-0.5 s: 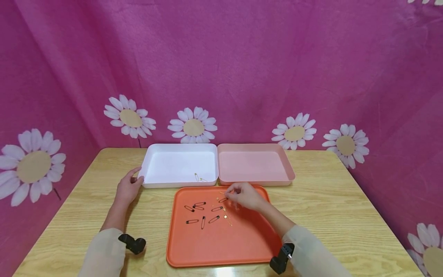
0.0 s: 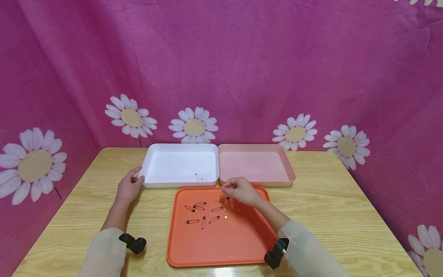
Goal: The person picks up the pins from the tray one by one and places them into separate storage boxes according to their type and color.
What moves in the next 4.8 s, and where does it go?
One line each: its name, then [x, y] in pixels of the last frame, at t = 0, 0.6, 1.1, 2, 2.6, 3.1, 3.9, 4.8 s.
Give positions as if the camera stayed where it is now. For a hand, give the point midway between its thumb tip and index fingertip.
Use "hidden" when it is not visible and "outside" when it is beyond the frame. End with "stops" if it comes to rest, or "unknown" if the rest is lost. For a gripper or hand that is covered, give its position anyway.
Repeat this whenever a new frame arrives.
gold safety pin: [218, 188] [215, 179] [214, 174] [208, 170] [207, 176] stops
right hand: [225, 188] [221, 180] [220, 175] [214, 171] [209, 168] [213, 169] [220, 176] [233, 192]

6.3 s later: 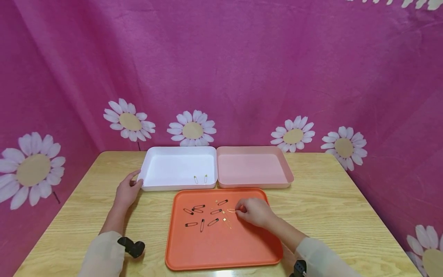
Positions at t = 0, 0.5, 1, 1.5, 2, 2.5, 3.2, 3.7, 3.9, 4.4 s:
gold safety pin: [232, 210] [231, 212] [232, 207] [228, 200] [223, 192] [220, 185] [217, 178] [214, 175] stops
right hand: [239, 208] [239, 209] [239, 205] [234, 198] [229, 191] [227, 184] [223, 178] [221, 174] stops

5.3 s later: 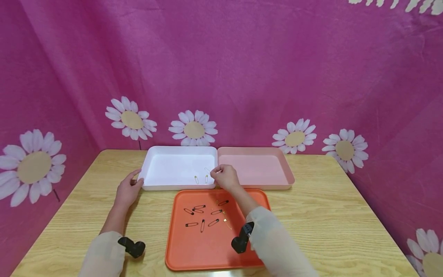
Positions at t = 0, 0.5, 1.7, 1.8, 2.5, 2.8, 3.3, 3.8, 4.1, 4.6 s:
gold safety pin: [228, 224] [228, 224] [228, 224] [228, 224] [228, 224] [228, 224] [227, 223] [227, 221] [228, 218] [227, 211]
right hand: [214, 172] [216, 171] [226, 198] [226, 201] [233, 224] [233, 224] [233, 221] [234, 219] [235, 216] [234, 210]

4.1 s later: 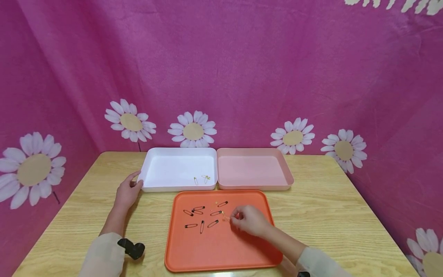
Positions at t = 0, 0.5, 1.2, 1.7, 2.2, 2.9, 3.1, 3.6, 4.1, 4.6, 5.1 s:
gold safety pin: [227, 219] [227, 211] [224, 200] [220, 196] [216, 189] [211, 180] [209, 178] [203, 173] [203, 178] [206, 180] [206, 180]
right hand: [234, 216] [233, 210] [230, 199] [226, 194] [222, 188] [218, 180] [215, 179] [211, 175] [207, 172] [214, 177] [220, 188]

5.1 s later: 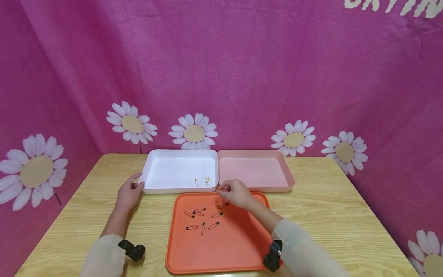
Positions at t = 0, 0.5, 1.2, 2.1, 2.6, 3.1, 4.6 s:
gold safety pin: [225, 217] [225, 217] [225, 217] [225, 215] [227, 207] [225, 199] [214, 182]
right hand: [221, 190] [227, 204] [231, 218] [233, 214] [235, 207] [233, 198] [223, 182]

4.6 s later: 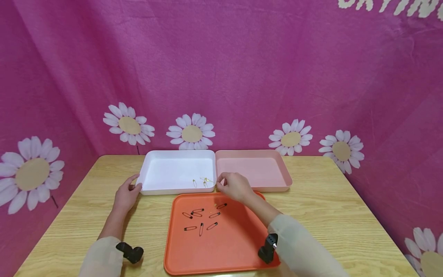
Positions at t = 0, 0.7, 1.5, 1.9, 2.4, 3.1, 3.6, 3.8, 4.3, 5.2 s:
gold safety pin: [212, 182] [207, 176] [203, 174] [201, 183] stops
right hand: [221, 182] [216, 177] [212, 174] [210, 172] [214, 176] [217, 188] [217, 199] [218, 201] [218, 203] [222, 199]

